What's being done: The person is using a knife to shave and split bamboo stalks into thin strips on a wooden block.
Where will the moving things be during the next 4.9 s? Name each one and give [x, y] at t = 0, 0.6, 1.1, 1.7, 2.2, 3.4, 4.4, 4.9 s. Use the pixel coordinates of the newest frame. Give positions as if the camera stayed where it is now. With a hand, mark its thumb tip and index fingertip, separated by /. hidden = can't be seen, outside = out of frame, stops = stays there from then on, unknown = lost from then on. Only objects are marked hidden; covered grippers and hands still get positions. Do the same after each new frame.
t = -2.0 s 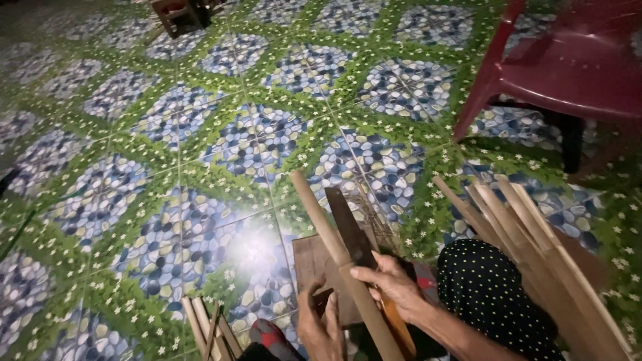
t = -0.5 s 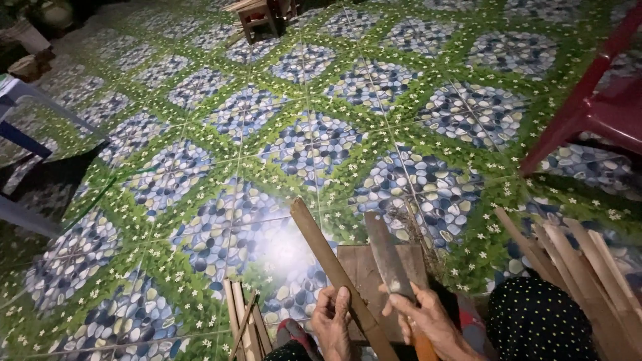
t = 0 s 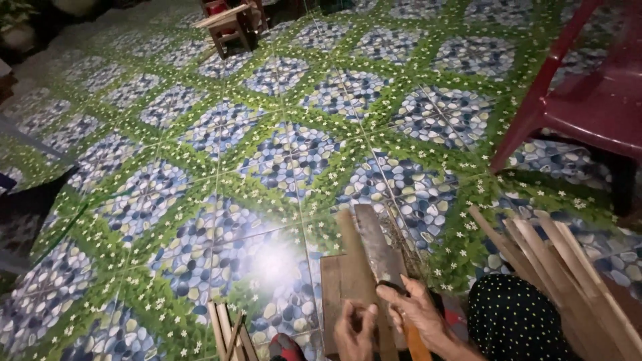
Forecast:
knife with orange wooden handle: [391, 286] [427, 266] [431, 276] [422, 292] [380, 319] [387, 327] [401, 314] [411, 293]
split bamboo strip: [365, 291] [407, 286] [376, 306] [310, 308] [311, 327] [314, 331] [301, 320] [304, 317]
left hand: [372, 307]/[368, 314] [390, 319]/[398, 327] [376, 298]/[390, 303] [316, 307]/[309, 293] [343, 309]/[340, 305] [341, 319]/[333, 321] [317, 310]/[313, 305] [307, 309]/[305, 305]
right hand: [379, 290]/[386, 291] [413, 258]/[412, 254] [427, 244]/[432, 252] [414, 272]/[404, 263] [368, 318]/[373, 338] [388, 330]/[373, 311] [389, 306]/[386, 294] [398, 277]/[404, 293]

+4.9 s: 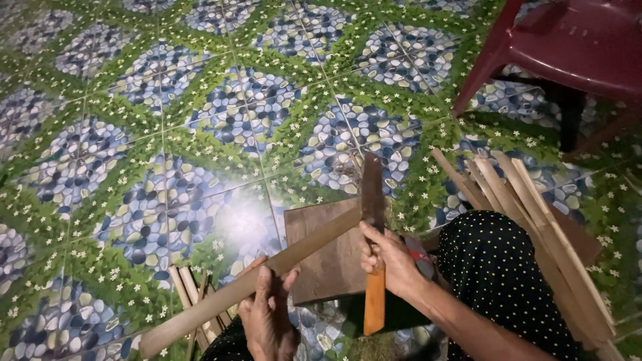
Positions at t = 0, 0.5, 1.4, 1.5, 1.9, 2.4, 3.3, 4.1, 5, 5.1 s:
knife with orange wooden handle: [373, 241] [393, 226] [373, 242] [379, 239] [381, 227] [389, 219] [369, 251] [370, 299] [375, 286] [385, 273]
split bamboo strip: [263, 276] [298, 274] [298, 273] [315, 278] [348, 273] [355, 261] [339, 265] [326, 263] [322, 261] [319, 265]
left hand: [264, 268]/[264, 263] [298, 257]/[320, 265] [306, 277]/[297, 263] [320, 288]/[318, 262] [347, 289]/[342, 261] [356, 277]/[351, 263] [347, 274]/[334, 261] [331, 267]/[320, 279] [331, 269]/[327, 256] [326, 274]/[316, 252]
right hand: [360, 227]/[366, 241] [379, 209]/[383, 212] [357, 236]/[363, 254] [363, 229]/[368, 240] [367, 227]/[362, 231] [368, 223]/[382, 242] [363, 264]/[367, 254] [353, 284]/[334, 262] [361, 272]/[338, 252] [366, 256]/[344, 239]

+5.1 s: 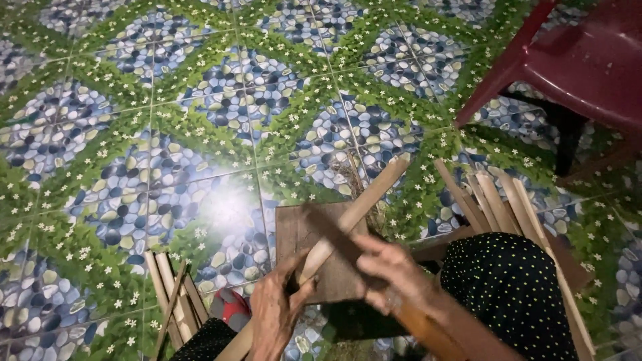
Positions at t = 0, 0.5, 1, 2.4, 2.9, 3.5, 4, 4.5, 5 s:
knife with orange wooden handle: [379, 281] [396, 270] [394, 263] [414, 237] [419, 238] [392, 254] [370, 289] [417, 241] [364, 296]
split bamboo strip: [309, 265] [306, 268] [303, 268] [296, 267] [301, 261] [316, 259] [316, 259] [300, 264] [307, 254]
left hand: [316, 275]/[307, 250] [316, 277]/[304, 252] [312, 276]/[303, 259] [294, 273]/[292, 273] [306, 266]/[298, 240] [313, 275]/[304, 273] [320, 269]/[303, 270] [298, 278]/[283, 279] [307, 270]/[292, 275]
right hand: [362, 261]/[339, 240] [374, 241]/[367, 218] [380, 237]/[364, 214] [405, 213]/[391, 190] [409, 210]/[395, 197] [379, 233]/[372, 221] [354, 268]/[340, 249] [402, 215]/[389, 199] [349, 275]/[331, 252]

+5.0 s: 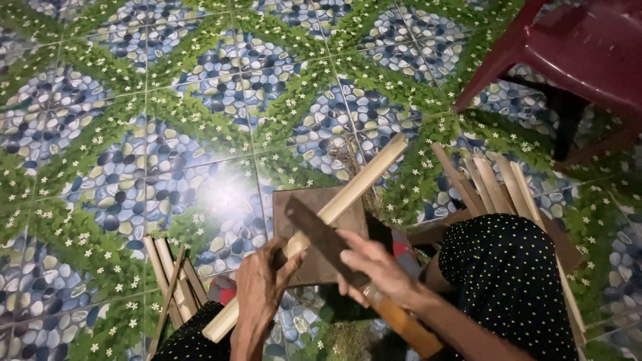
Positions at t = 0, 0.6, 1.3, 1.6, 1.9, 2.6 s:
knife with orange wooden handle: [359, 278] [364, 269] [356, 280] [357, 277] [385, 238] [380, 248]
split bamboo strip: [304, 239] [310, 239] [316, 236] [316, 238] [303, 242] [233, 198]
left hand: [303, 253]/[289, 259] [312, 255]/[294, 263] [311, 255]/[301, 251] [314, 256]/[303, 243] [299, 258]/[287, 255] [273, 230]/[268, 216]
right hand: [344, 257]/[327, 235] [348, 252]/[333, 231] [340, 262]/[325, 261] [339, 263]/[323, 263] [371, 222]/[365, 225] [365, 227]/[357, 217]

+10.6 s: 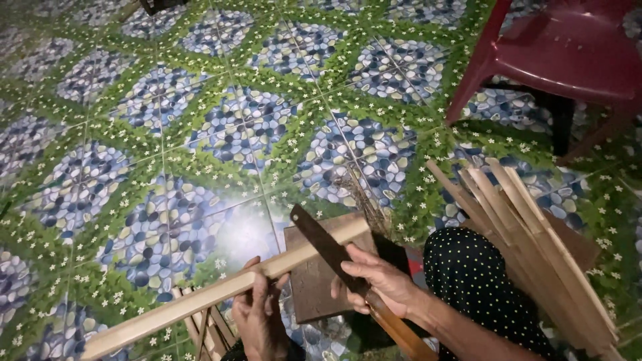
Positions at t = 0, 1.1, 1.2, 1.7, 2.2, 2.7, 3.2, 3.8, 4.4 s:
knife with orange wooden handle: [361, 286] [338, 294] [340, 292] [349, 281] [367, 262] [345, 288] [348, 287] [348, 293] [357, 280]
split bamboo strip: [233, 287] [257, 285] [254, 286] [255, 289] [245, 298] [237, 309] [236, 316] stops
left hand: [258, 274]/[262, 261] [270, 259]/[278, 259] [268, 258]/[277, 258] [265, 262]/[276, 254] [253, 281]/[263, 270] [259, 282]/[259, 273] [265, 281]/[264, 277] [268, 277]/[270, 275] [265, 283]/[266, 279]
right hand: [344, 266]/[328, 249] [317, 275]/[304, 255] [318, 273]/[309, 252] [326, 264]/[311, 244] [347, 243]/[327, 225] [322, 272]/[306, 248] [329, 272]/[311, 249] [325, 277]/[313, 256] [338, 263]/[324, 241]

